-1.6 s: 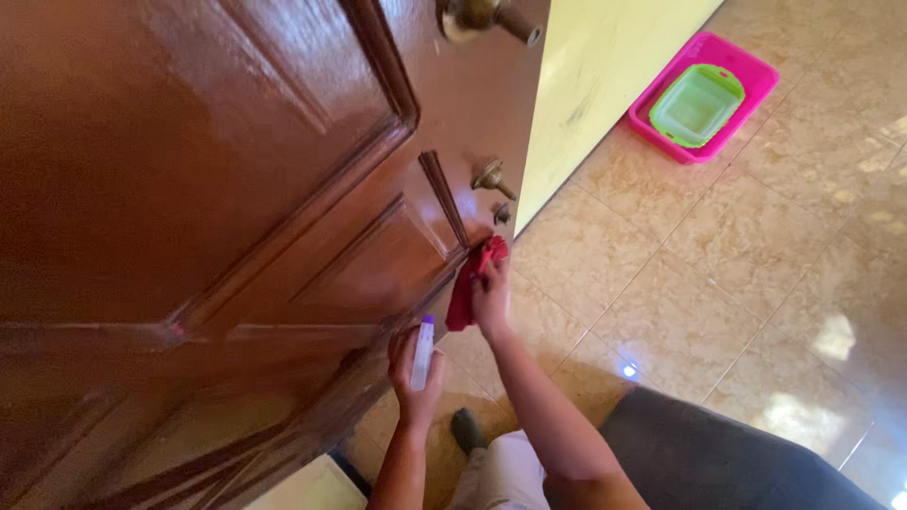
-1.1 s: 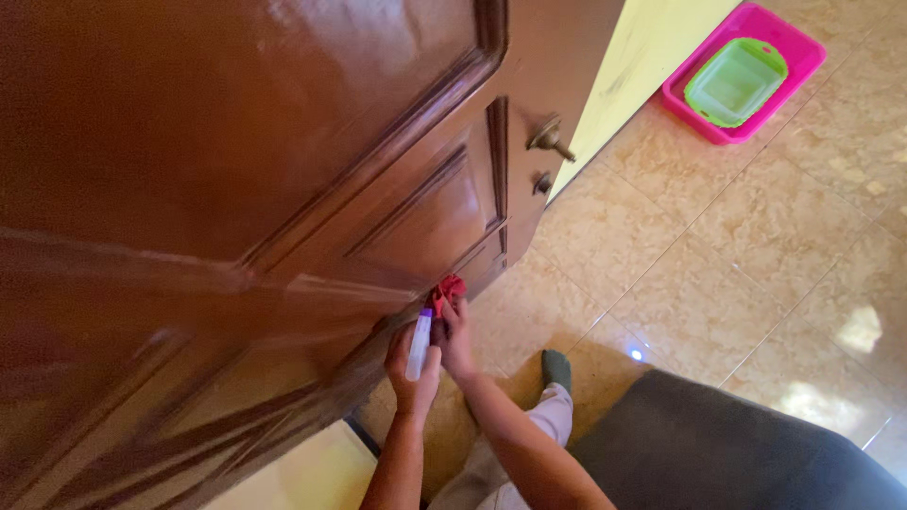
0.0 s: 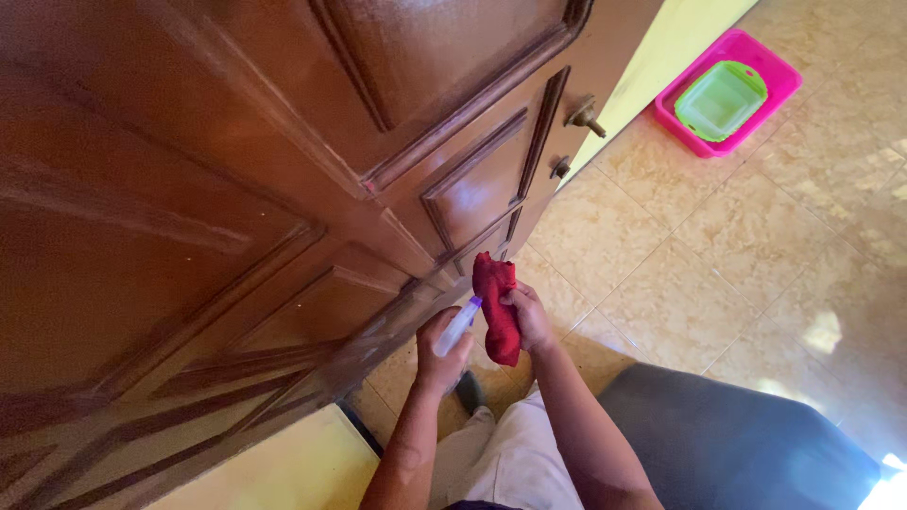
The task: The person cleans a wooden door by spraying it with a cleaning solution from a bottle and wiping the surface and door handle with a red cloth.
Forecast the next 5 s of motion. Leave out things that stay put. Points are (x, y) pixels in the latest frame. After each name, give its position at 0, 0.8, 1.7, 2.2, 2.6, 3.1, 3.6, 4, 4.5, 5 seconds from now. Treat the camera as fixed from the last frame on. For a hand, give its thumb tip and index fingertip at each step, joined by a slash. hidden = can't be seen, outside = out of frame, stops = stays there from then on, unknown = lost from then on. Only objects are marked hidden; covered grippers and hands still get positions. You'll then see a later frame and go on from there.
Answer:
red cloth: (496, 305) (483, 259) (491, 250) (511, 230) (519, 224) (494, 260) (461, 282) (466, 278) (461, 266) (477, 307)
clear spray bottle with purple nozzle: (456, 327) (428, 319) (439, 324) (437, 325) (435, 327) (436, 326) (439, 326) (435, 331) stops
left hand: (465, 332)/(468, 316) (438, 319)/(434, 293) (449, 322)/(439, 297) (449, 324)/(438, 298) (445, 323)/(434, 295) (446, 325)/(435, 294) (448, 330)/(438, 298) (444, 335)/(437, 302) (441, 335)/(436, 303) (446, 339)/(445, 322)
right hand: (504, 299)/(492, 287) (487, 260)/(493, 239) (489, 268)/(480, 247) (513, 250)/(500, 235) (519, 245)/(506, 226) (495, 261)/(496, 246) (451, 296)/(452, 279) (464, 296)/(463, 274) (463, 285)/(454, 267) (483, 301)/(476, 286)

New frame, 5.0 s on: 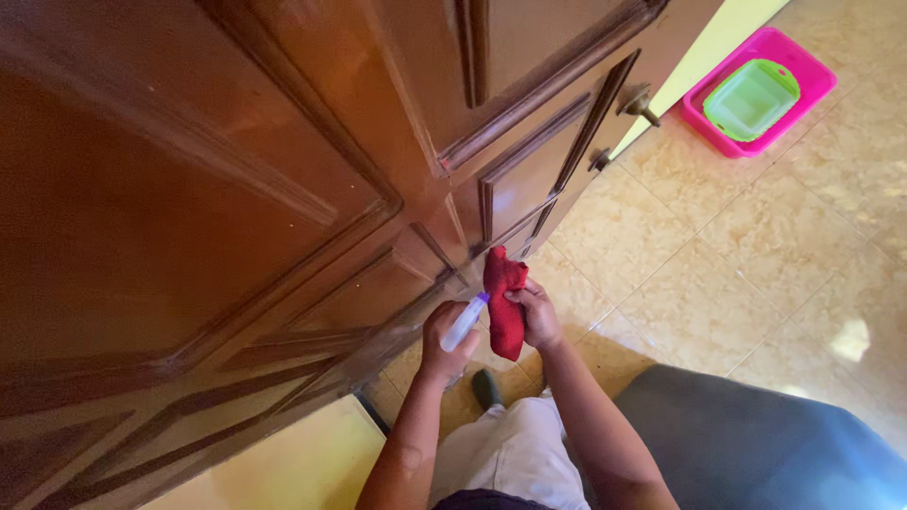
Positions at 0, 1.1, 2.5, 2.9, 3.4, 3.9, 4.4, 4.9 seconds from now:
red cloth: (503, 300) (481, 244) (536, 222) (529, 287) (547, 238) (550, 235) (547, 236) (531, 233)
clear spray bottle with purple nozzle: (463, 323) (444, 319) (473, 312) (493, 307) (498, 295) (494, 300) (490, 300) (480, 301)
left hand: (472, 330)/(472, 312) (453, 322)/(452, 298) (481, 316)/(480, 290) (498, 312)/(501, 293) (507, 305)/(506, 276) (501, 308)/(503, 282) (497, 305)/(496, 280) (486, 306)/(486, 283)
right hand: (510, 294)/(503, 279) (475, 269)/(475, 243) (534, 238)/(536, 206) (535, 283)/(530, 268) (545, 258)/(555, 233) (541, 253)/(550, 231) (539, 251)/(545, 228) (529, 252)/(520, 236)

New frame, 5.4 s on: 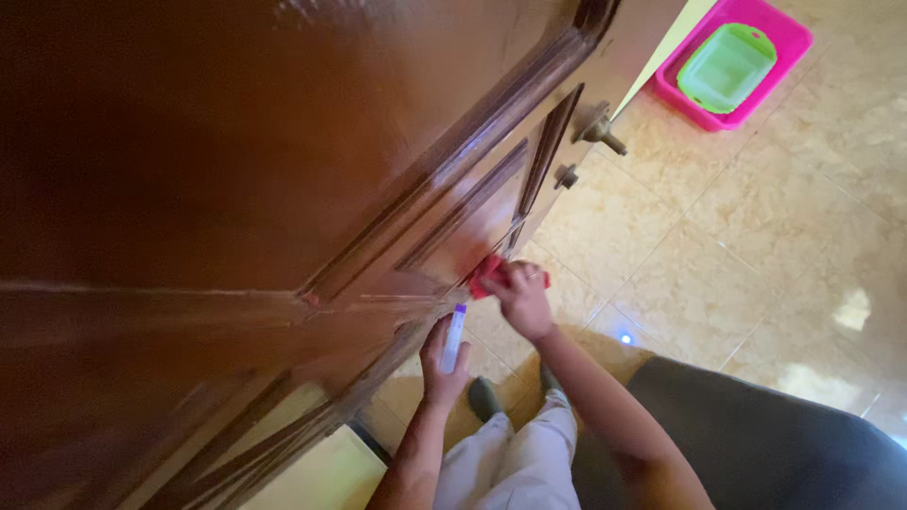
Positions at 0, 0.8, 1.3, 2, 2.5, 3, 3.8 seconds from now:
red cloth: (496, 278) (514, 249) (471, 318) (447, 361) (400, 352) (426, 340) (414, 347)
clear spray bottle with purple nozzle: (452, 340) (443, 343) (437, 361) (407, 407) (354, 415) (356, 426) (376, 402)
left hand: (463, 345)/(452, 317) (452, 347)/(444, 319) (447, 368)/(437, 339) (419, 410)/(413, 379) (364, 416)/(351, 391) (367, 424)/(349, 396) (387, 401)/(376, 364)
right hand: (505, 294)/(483, 281) (511, 251)/(513, 230) (475, 321)/(463, 300) (451, 359)/(439, 334) (413, 347)/(417, 326) (424, 344)/(421, 318) (414, 366)/(405, 342)

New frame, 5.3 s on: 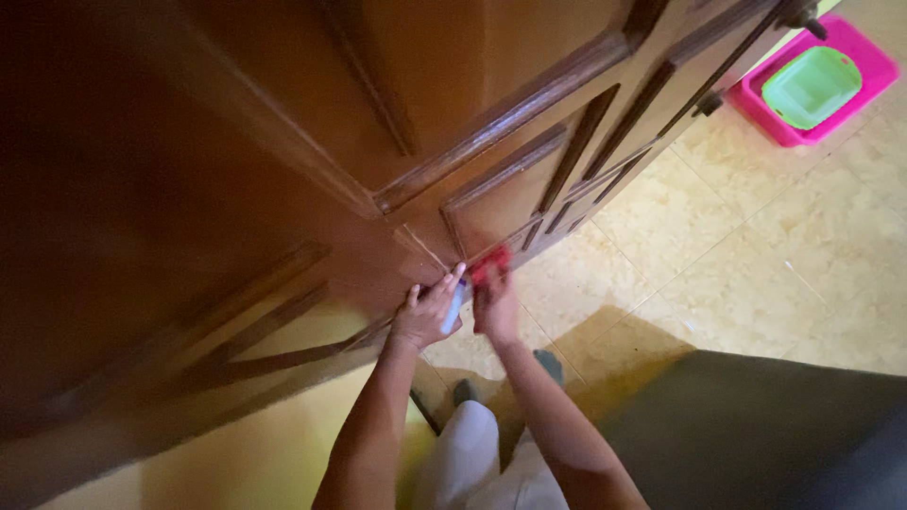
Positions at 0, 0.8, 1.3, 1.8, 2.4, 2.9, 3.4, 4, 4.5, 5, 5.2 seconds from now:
red cloth: (489, 272) (529, 297) (539, 304) (535, 307) (488, 270) (477, 282) (485, 269) (482, 274) (486, 276) (528, 235) (482, 261)
clear spray bottle with purple nozzle: (453, 307) (486, 324) (486, 328) (485, 330) (450, 321) (450, 316) (452, 320) (454, 321) (453, 319) (455, 316) (452, 311)
left hand: (457, 311)/(453, 280) (497, 334)/(497, 320) (499, 335)/(502, 321) (496, 334)/(500, 323) (460, 322)/(450, 292) (461, 316)/(444, 290) (467, 325)/(447, 291) (464, 327)/(448, 293) (464, 318)/(443, 293) (461, 313)/(445, 290) (458, 309)/(443, 289)
right hand: (486, 280)/(490, 259) (538, 293)/(533, 271) (545, 300)/(538, 279) (540, 304)/(534, 281) (491, 282)/(495, 259) (476, 291)/(477, 267) (484, 282)/(498, 260) (470, 291)/(475, 270) (485, 293)/(486, 274) (522, 248)/(517, 234) (486, 275)/(480, 259)

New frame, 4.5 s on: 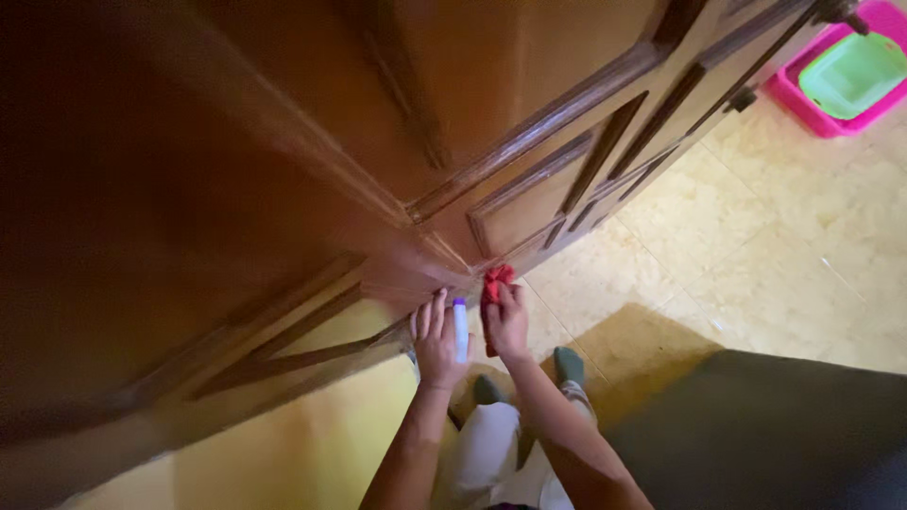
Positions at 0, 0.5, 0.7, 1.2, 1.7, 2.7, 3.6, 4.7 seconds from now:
red cloth: (496, 288) (540, 248) (493, 273) (509, 262) (491, 269) (489, 256) (478, 246) (611, 90)
clear spray bottle with purple nozzle: (461, 331) (463, 328) (460, 323) (467, 322) (464, 320) (455, 324) (431, 326) (446, 326)
left hand: (472, 330)/(452, 305) (469, 325)/(454, 302) (466, 322)/(451, 301) (470, 322)/(457, 301) (472, 324)/(458, 301) (465, 322)/(445, 292) (441, 319)/(420, 290) (462, 319)/(455, 274)
right hand: (495, 305)/(497, 285) (534, 261)/(528, 246) (497, 287)/(490, 270) (515, 272)/(509, 255) (501, 284)/(499, 260) (485, 273)/(480, 255) (474, 279)/(464, 243) (604, 137)/(626, 62)

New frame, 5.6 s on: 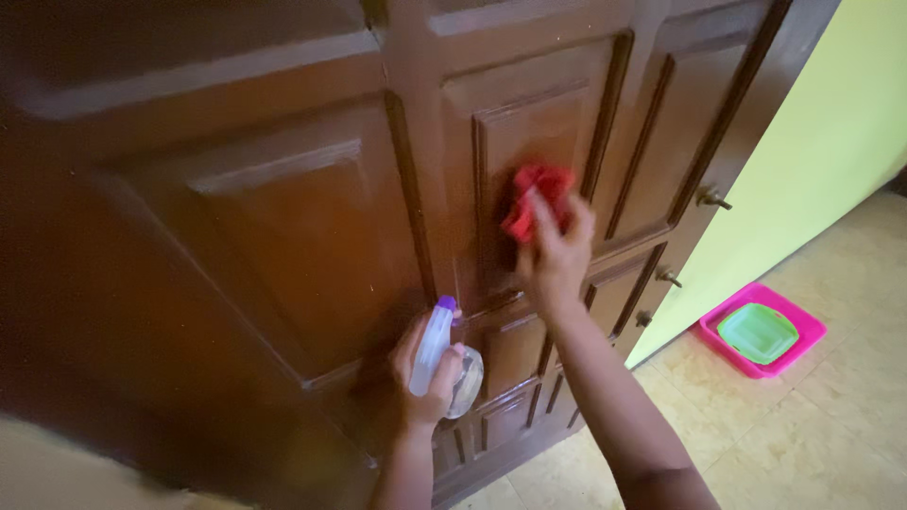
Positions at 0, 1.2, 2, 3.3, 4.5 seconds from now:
red cloth: (539, 203) (531, 311) (460, 180) (536, 159) (539, 171)
clear spray bottle with purple nozzle: (439, 357) (470, 368) (418, 332) (411, 329) (418, 331)
left hand: (451, 350)/(451, 313) (488, 359)/(483, 332) (434, 317)/(431, 280) (426, 320)/(424, 276) (432, 324)/(435, 279)
right hand: (533, 230)/(532, 185) (538, 312)/(530, 291) (483, 215)/(465, 189) (547, 194)/(541, 173) (545, 198)/(534, 180)

